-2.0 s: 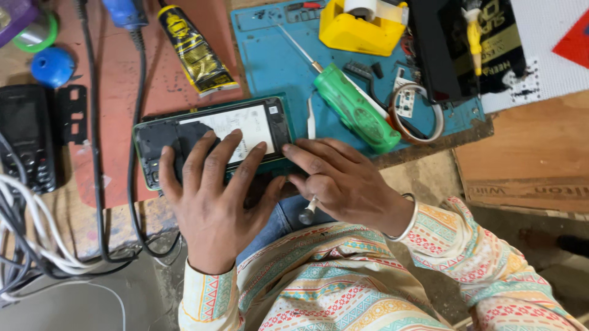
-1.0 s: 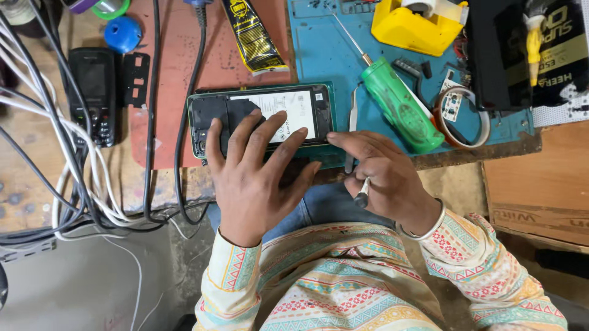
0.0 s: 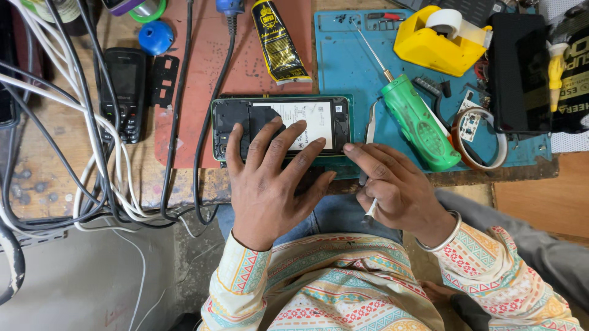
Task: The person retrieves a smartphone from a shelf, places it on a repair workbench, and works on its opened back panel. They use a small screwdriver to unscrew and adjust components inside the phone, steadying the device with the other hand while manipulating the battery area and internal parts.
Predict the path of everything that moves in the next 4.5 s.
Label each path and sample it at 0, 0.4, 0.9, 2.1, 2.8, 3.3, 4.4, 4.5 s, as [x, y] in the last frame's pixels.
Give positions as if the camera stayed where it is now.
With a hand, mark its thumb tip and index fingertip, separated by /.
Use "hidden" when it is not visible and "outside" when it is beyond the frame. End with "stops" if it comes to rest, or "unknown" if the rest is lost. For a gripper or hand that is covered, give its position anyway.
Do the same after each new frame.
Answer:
small white precision screwdriver: [373, 209] [376, 211] [389, 207] [403, 130] [383, 138] [389, 143] [382, 118] [379, 125]
left hand: [330, 173]/[320, 143] [330, 172]/[320, 142] [329, 172]/[319, 142] [349, 193]/[345, 167] [313, 167]/[319, 134] [318, 169]/[321, 136] [316, 168]/[318, 129] [317, 169]/[318, 129]
right hand: [358, 179]/[376, 183] [357, 180]/[375, 185] [371, 180]/[388, 182] [379, 144]/[457, 111] [373, 153]/[405, 113] [377, 153]/[422, 114] [373, 140]/[409, 89] [370, 140]/[400, 89]

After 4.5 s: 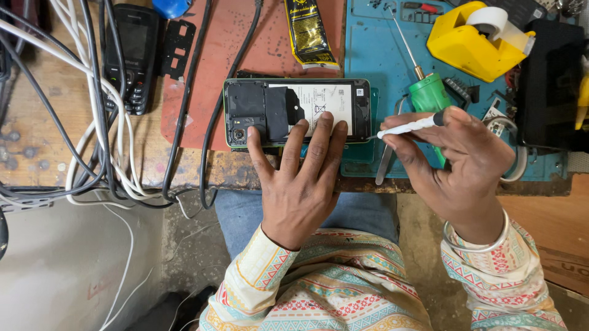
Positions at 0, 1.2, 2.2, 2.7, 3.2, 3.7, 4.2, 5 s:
small white precision screwdriver: [411, 126] [403, 129] [351, 17] outside [406, 58] [386, 73] [393, 68] [388, 96]
right hand: [393, 139]/[448, 91] [387, 150]/[436, 105] outside [352, 9]/outside [393, 80]/[402, 60] [369, 91]/[392, 69] [381, 88]/[399, 64] [390, 103]/[393, 85]

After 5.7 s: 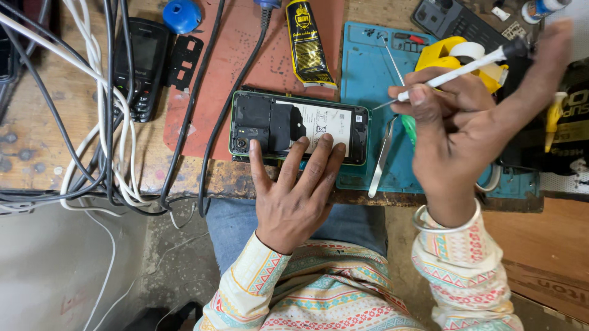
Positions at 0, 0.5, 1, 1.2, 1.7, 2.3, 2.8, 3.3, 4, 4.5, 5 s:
small white precision screwdriver: [451, 75] [416, 79] [412, 82] [409, 82] [414, 79] [416, 82] [409, 85] [400, 82] stops
left hand: [324, 180]/[339, 144] [322, 180]/[337, 145] [324, 180]/[339, 145] [338, 193]/[341, 138] [394, 200]/[346, 106] [374, 192]/[343, 130] [359, 173]/[342, 133] stops
right hand: [414, 108]/[513, 68] [388, 94]/[460, 63] [385, 94]/[451, 63] [385, 96]/[451, 63] [389, 95]/[464, 60] [388, 96]/[462, 62] [378, 98]/[449, 59] [376, 94]/[439, 49] [376, 95]/[439, 47] [370, 98]/[437, 46] [373, 96]/[435, 53]

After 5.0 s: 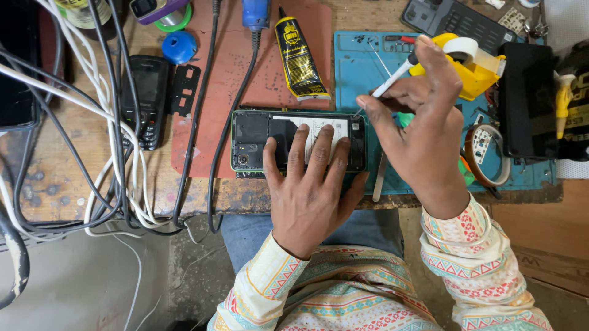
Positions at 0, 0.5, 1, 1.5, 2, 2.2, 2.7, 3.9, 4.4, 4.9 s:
small white precision screwdriver: [390, 82] [389, 76] outside [365, 18] [378, 7] outside [370, 10] [306, 60] [269, 128] [296, 91]
left hand: [360, 176]/[342, 141] [360, 174]/[341, 140] [364, 179]/[346, 140] [366, 184]/[348, 144] [343, 196]/[335, 170] [279, 183]/[263, 163] [261, 171]/[239, 149] [253, 161]/[224, 138] [257, 164]/[229, 140] [258, 164]/[230, 141]
right hand: [368, 100]/[422, 52] [371, 91]/[427, 38] [404, 30]/[412, 11] [373, 36]/[388, 23] [384, 36]/[394, 5] [384, 31]/[399, 16] [373, 30]/[384, 8] [296, 79]/[314, 64] [266, 122]/[264, 112] [291, 108]/[291, 96]

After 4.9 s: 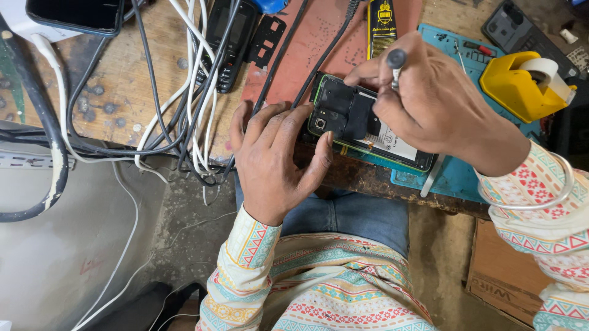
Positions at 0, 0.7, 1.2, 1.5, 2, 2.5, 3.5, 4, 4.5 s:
small white precision screwdriver: [396, 72] [386, 48] [380, 48] [382, 50] [365, 50] [376, 46] [399, 64] stops
left hand: [328, 136]/[309, 106] [349, 151]/[305, 97] [346, 152]/[305, 100] [346, 152]/[305, 100] [346, 151]/[305, 99] [345, 145]/[307, 99] [331, 103]/[321, 93] [331, 104]/[323, 93] [341, 114]/[319, 83]
right hand: [379, 88]/[394, 74] [360, 61]/[444, 2] [355, 65]/[426, 11] [356, 67]/[426, 12] [347, 69]/[411, 15] [355, 66]/[430, 11] [372, 85]/[469, 31] [369, 93]/[465, 45] [369, 91]/[460, 42]

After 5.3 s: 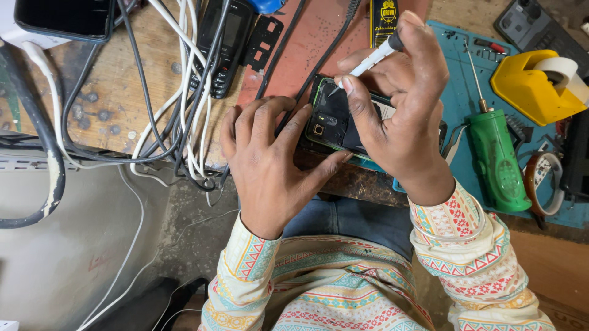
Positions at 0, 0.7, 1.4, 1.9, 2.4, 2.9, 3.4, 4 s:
small white precision screwdriver: [370, 62] [354, 54] [349, 62] [350, 61] [359, 62] [359, 60] [534, 81] [525, 118]
opened smartphone with exposed battery: [370, 123] [367, 127] [373, 126] [371, 129] [374, 127] [377, 126] [382, 130] [378, 128]
left hand: [346, 156]/[306, 105] [347, 155]/[305, 107] [361, 159]/[319, 99] [359, 158]/[320, 101] [359, 159]/[319, 102] [361, 158]/[320, 103] [361, 157]/[323, 102] [362, 153]/[321, 98]
right hand: [350, 80]/[409, 30] [340, 75]/[392, 14] [335, 83]/[390, 17] [337, 89]/[386, 26] [336, 85]/[397, 26] [333, 84]/[396, 27] [485, 114]/[540, 68] [485, 134]/[528, 110]

